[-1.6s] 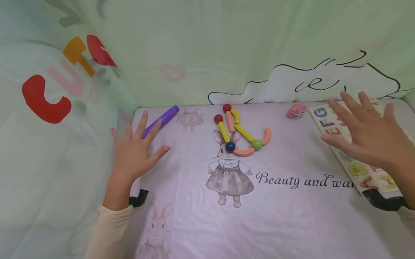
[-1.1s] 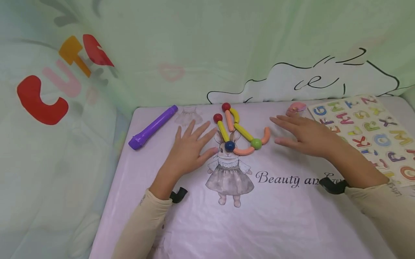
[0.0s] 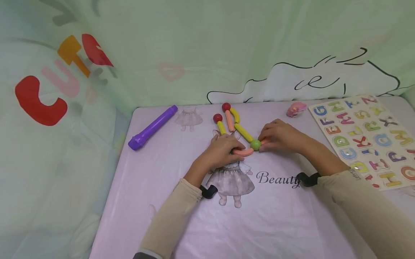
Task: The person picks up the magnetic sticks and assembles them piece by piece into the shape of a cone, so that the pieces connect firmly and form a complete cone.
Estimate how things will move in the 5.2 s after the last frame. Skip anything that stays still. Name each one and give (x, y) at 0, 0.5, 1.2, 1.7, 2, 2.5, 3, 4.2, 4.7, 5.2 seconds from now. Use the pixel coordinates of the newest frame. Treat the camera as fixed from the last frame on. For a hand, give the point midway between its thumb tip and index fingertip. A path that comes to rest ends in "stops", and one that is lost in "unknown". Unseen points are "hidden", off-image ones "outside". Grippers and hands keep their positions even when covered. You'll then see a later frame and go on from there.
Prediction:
curved peach magnetic stick: (243, 153) (243, 153) (244, 150) (242, 144) (243, 143) (242, 142) (240, 138) (225, 173) stops
green magnetic ball: (255, 145) (254, 146) (255, 143) (259, 144) (258, 145) (261, 142) (265, 142) (251, 172) (245, 173) (243, 175)
straight yellow magnetic stick: (244, 132) (243, 133) (241, 134) (242, 136) (243, 137) (243, 141) stops
left hand: (254, 155) (252, 156) (253, 153) (253, 146) (253, 145) (251, 146) (249, 142) (233, 171) stops
right hand: (269, 147) (268, 148) (262, 146) (266, 146) (266, 146) (268, 145) (272, 145) (257, 173) (251, 173) (251, 173)

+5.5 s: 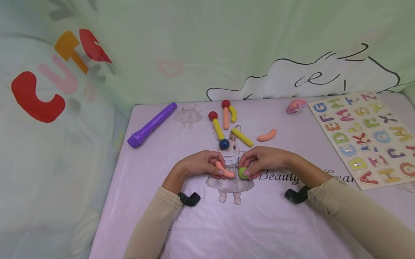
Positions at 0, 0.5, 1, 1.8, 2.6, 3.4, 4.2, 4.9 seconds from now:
right hand: (251, 171) (250, 173) (249, 171) (248, 171) (249, 173) (249, 173) (249, 172) (261, 149)

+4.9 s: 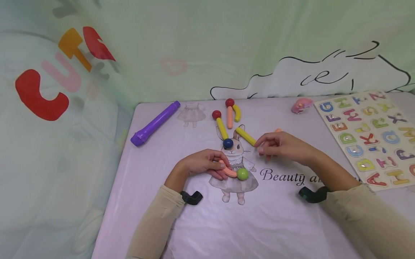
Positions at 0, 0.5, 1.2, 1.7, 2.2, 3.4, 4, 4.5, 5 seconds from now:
curved peach magnetic stick: (277, 132) (271, 136) (272, 142) (274, 144) (275, 144) (264, 148) (261, 161) (258, 167) (256, 168)
right hand: (266, 149) (278, 136) (278, 144) (279, 144) (279, 144) (267, 144) (266, 157) (265, 163) (262, 165)

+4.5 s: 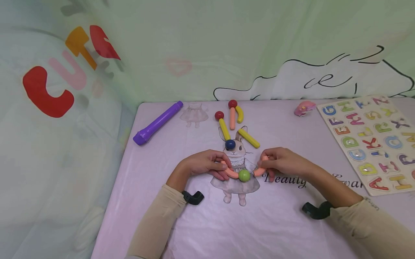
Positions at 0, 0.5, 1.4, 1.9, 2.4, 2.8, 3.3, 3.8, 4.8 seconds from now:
left hand: (238, 168) (238, 169) (238, 169) (238, 169) (239, 170) (239, 170) (240, 161) (240, 142) (244, 147)

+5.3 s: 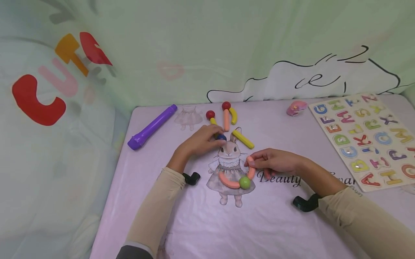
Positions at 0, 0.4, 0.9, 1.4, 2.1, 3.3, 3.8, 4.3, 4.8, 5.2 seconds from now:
curved peach magnetic stick: (228, 183) (229, 184) (237, 192) (242, 195) (250, 197) stops
green magnetic ball: (244, 183) (246, 183) (253, 185) (256, 185) (261, 184) stops
dark blue magnetic ball: (222, 138) (219, 134) (218, 130) (223, 142) (229, 161) (233, 164) (233, 164) (233, 165) stops
red magnetic ball: (210, 115) (213, 109) (215, 107) stops
left hand: (235, 139) (231, 137) (231, 131) (236, 143) (243, 163) (246, 165) stops

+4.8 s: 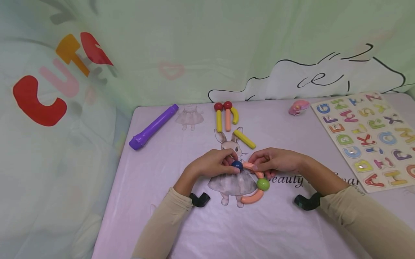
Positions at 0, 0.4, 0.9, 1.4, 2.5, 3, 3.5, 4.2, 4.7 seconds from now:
left hand: (247, 166) (247, 167) (247, 166) (248, 165) (247, 164) (249, 164) (249, 160) (246, 115) (247, 114)

